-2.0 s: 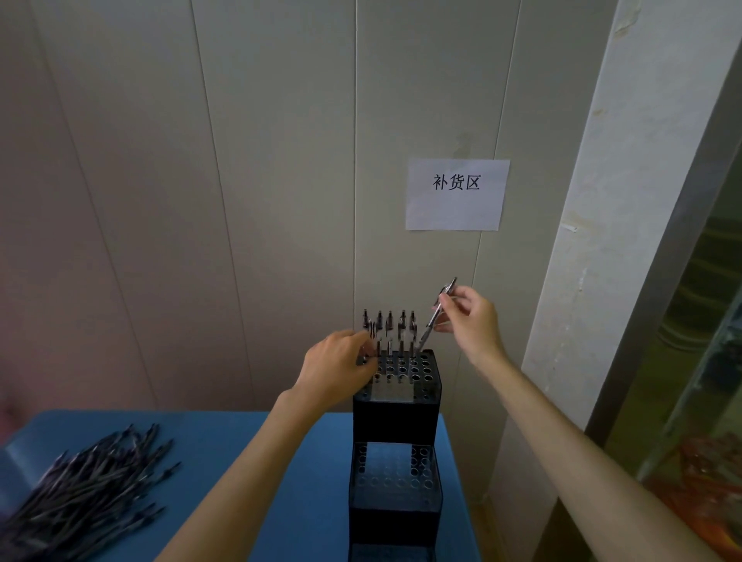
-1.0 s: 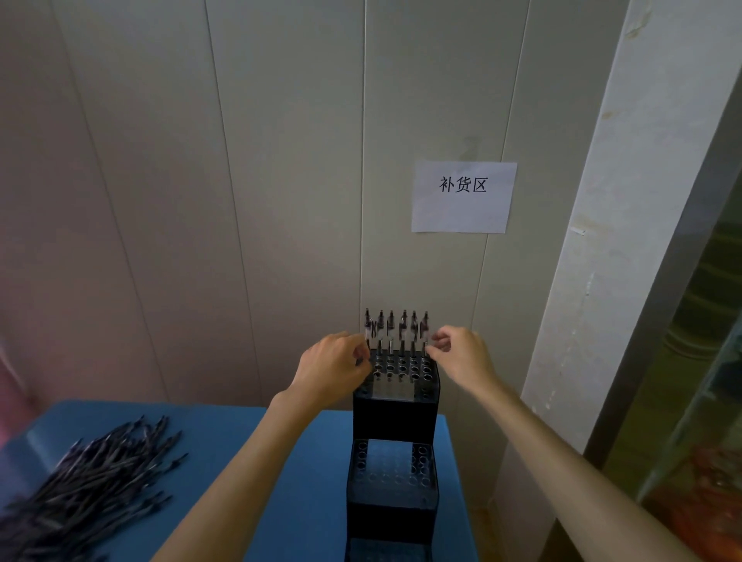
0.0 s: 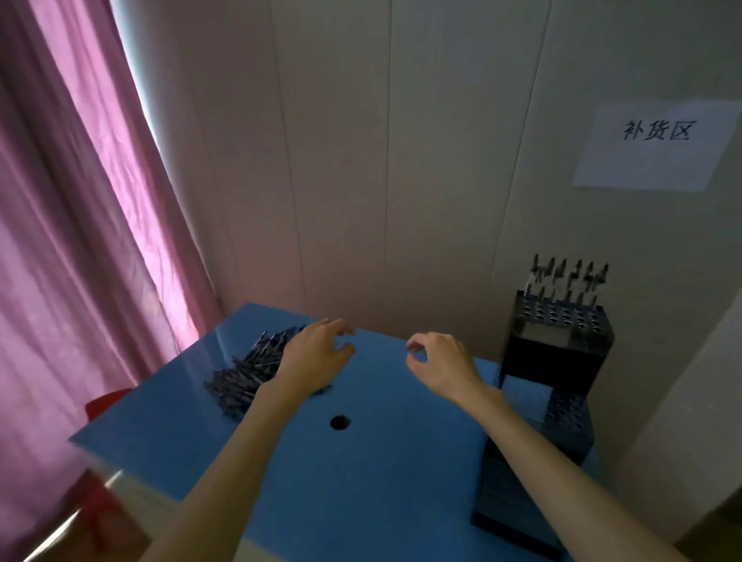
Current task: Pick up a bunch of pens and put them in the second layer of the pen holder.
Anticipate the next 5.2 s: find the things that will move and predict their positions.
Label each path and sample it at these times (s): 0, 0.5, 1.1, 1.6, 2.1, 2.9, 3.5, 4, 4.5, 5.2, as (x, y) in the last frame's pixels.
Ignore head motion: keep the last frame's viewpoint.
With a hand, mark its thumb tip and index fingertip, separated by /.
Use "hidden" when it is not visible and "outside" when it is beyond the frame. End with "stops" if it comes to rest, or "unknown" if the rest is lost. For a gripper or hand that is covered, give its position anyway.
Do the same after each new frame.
bunch of black gel pens: hidden hidden hidden hidden hidden (243, 325) (242, 329) (251, 339) (250, 337) (226, 329)
left hand: (352, 339)/(352, 328) (215, 373)/(225, 362) (182, 379)/(189, 371) (206, 352)/(206, 355) (250, 349)/(231, 351) (240, 342)/(239, 336) (245, 336)/(238, 340) (258, 348)/(241, 348) (250, 350)/(241, 351) (233, 324)/(225, 339)
right hand: (408, 351)/(407, 344) (289, 383)/(297, 371) (244, 388)/(256, 376) (254, 361)/(265, 351) (264, 348)/(274, 334) (270, 349)/(279, 337) (276, 350)/(284, 339) stops

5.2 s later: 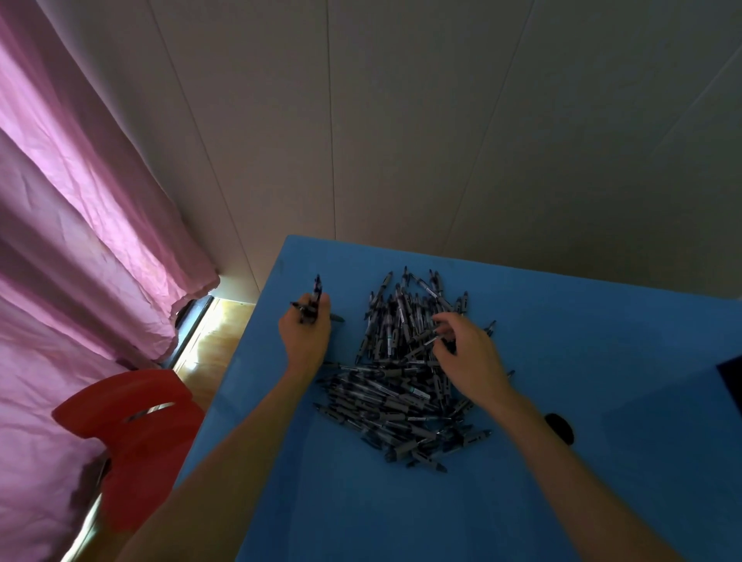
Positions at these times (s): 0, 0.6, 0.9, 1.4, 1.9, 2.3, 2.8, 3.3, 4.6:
bunch of black gel pens: (312, 306) (352, 321) (344, 317) (334, 289) (353, 288) (315, 278) (297, 279) (302, 304) (418, 303)
left hand: (323, 295)/(315, 322) (379, 337)/(346, 340) (360, 328)/(334, 335) (348, 296)/(344, 299) (374, 301)/(353, 308) (340, 281)/(332, 286) (316, 287)/(304, 295) (316, 304)/(299, 319) (439, 330)/(418, 343)
right hand: (437, 338)/(435, 315) (433, 339)/(428, 318) (435, 342)/(430, 322) (433, 337)/(429, 316) (441, 331)/(437, 310) (427, 334)/(423, 315) (417, 335)/(410, 316) (406, 336)/(400, 316) (534, 383)/(534, 357)

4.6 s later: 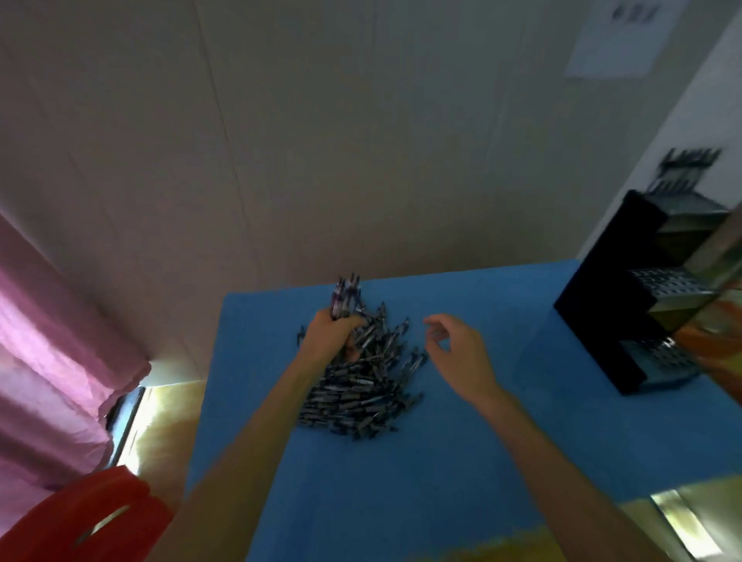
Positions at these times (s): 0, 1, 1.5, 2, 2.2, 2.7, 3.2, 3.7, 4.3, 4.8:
bunch of black gel pens: (343, 308) (737, 312) (722, 250) (705, 219) (710, 209) (658, 201) (648, 193) (655, 190) (661, 188) (642, 189)
black gel pen: hidden hidden hidden hidden (723, 200) (716, 155) (679, 170) (671, 184) hidden hidden
black gel pen: hidden hidden hidden hidden hidden hidden hidden hidden (688, 177) (710, 156)
left hand: (362, 322)/(350, 334) outside/(735, 333) (726, 269)/(721, 273) (725, 232)/(720, 245) (736, 219)/(726, 233) (674, 198)/(665, 215) (661, 201)/(654, 208) (667, 199)/(663, 206) (679, 201)/(670, 208) (657, 204)/(648, 209)
right hand: (427, 337)/(424, 322) outside outside (728, 218)/(720, 217) (728, 196)/(716, 199) (722, 151)/(713, 152) (682, 165)/(676, 168) (671, 184)/(677, 188) (703, 163)/(689, 171) (713, 148)/(710, 148)

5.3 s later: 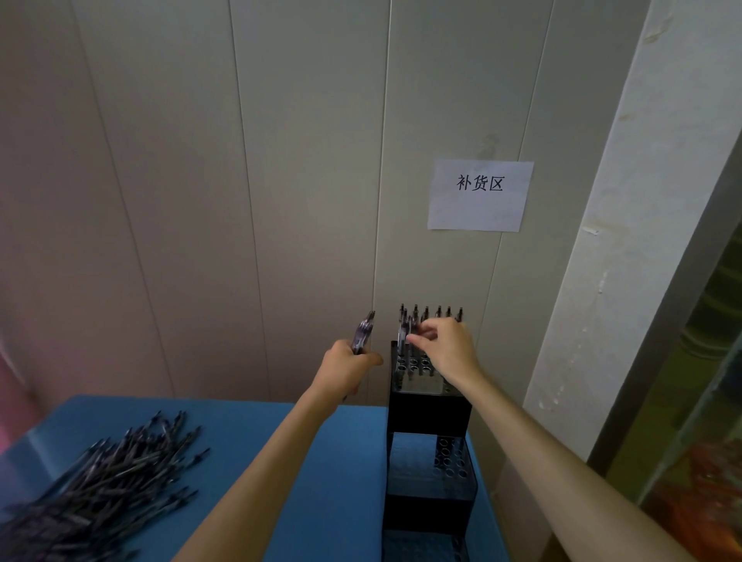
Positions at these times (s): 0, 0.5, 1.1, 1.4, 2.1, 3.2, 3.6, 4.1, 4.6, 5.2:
bunch of black gel pens: (359, 342) (371, 344) (379, 341) (367, 343) (371, 342) (402, 344) (398, 340) (397, 343) hidden hidden
black gel pen: hidden (384, 333) (400, 330) (436, 313) (427, 340) hidden hidden hidden hidden hidden
black gel pen: hidden hidden hidden hidden hidden (437, 321) (452, 318) (437, 340) hidden hidden
black gel pen: hidden hidden hidden hidden hidden hidden hidden hidden (419, 338) (467, 314)
left hand: (378, 359)/(370, 361) (392, 360)/(386, 366) (400, 358)/(392, 371) (382, 363)/(366, 364) (385, 360)/(370, 362) (404, 356)/(402, 362) (394, 357)/(388, 363) (394, 360)/(389, 367) (417, 349)/(409, 361) (401, 357)/(397, 357)
right hand: (407, 337)/(412, 337) (399, 335)/(398, 332) (404, 329)/(399, 327) (439, 306)/(439, 304) (423, 338)/(426, 336) (444, 316)/(437, 317) (452, 310)/(450, 308) (434, 338)/(438, 344) (424, 339)/(420, 334) (474, 303)/(469, 294)

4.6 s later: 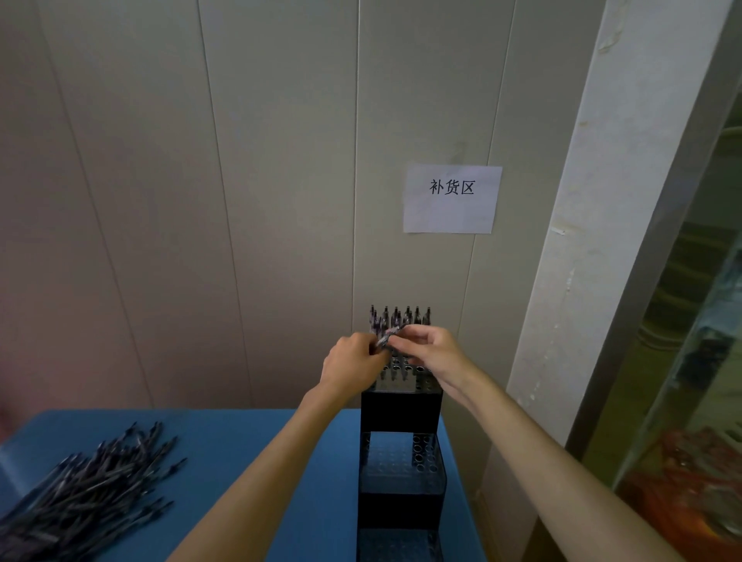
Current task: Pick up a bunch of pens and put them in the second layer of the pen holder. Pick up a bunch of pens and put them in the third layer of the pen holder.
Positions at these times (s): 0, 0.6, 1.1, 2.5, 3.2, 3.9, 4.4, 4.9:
black gel pen: (387, 337) (433, 313) (424, 325) hidden hidden hidden hidden hidden
left hand: (386, 349)/(378, 361) (370, 357)/(366, 357) (365, 366)/(363, 367) (245, 427)/(241, 413) outside outside outside (29, 482)/(23, 492)
right hand: (390, 338)/(387, 333) (440, 302)/(435, 294) (421, 316)/(423, 312) (292, 419)/(291, 407) (7, 548)/(28, 527) outside (30, 484)/(38, 481) (57, 467)/(63, 464)

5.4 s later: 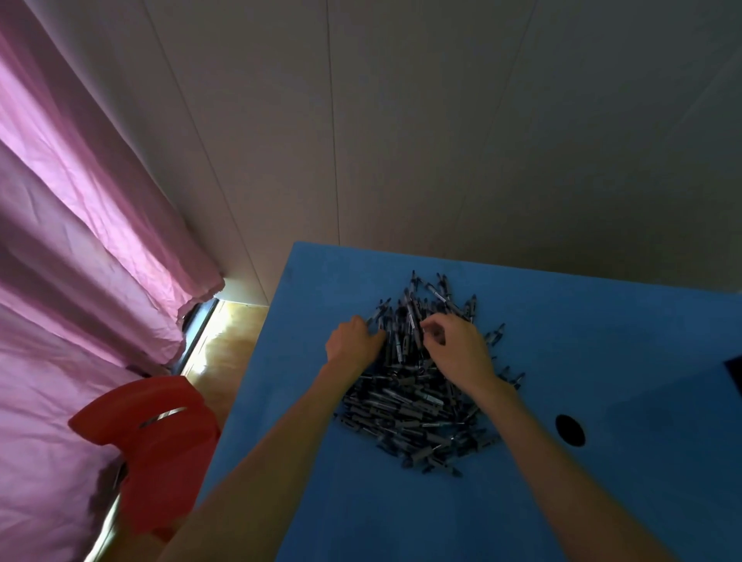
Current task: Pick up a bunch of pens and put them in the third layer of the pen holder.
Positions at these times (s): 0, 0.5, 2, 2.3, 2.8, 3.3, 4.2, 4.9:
bunch of black gel pens: (371, 321) (368, 324) (363, 313) (377, 322) (384, 330) (367, 300) (374, 312) (332, 306)
left hand: (382, 330)/(363, 337) (369, 325)/(360, 342) (368, 329)/(369, 330) (401, 343)/(380, 349) (405, 347)/(378, 347) (374, 313)/(364, 323) (386, 330)/(372, 334) (349, 307)/(330, 322)
right hand: (427, 331)/(421, 325) (435, 334)/(428, 325) (443, 339)/(436, 332) (443, 339)/(435, 333) (439, 342)/(432, 335) (446, 342)/(438, 337) (450, 346)/(442, 340) (409, 316)/(402, 307)

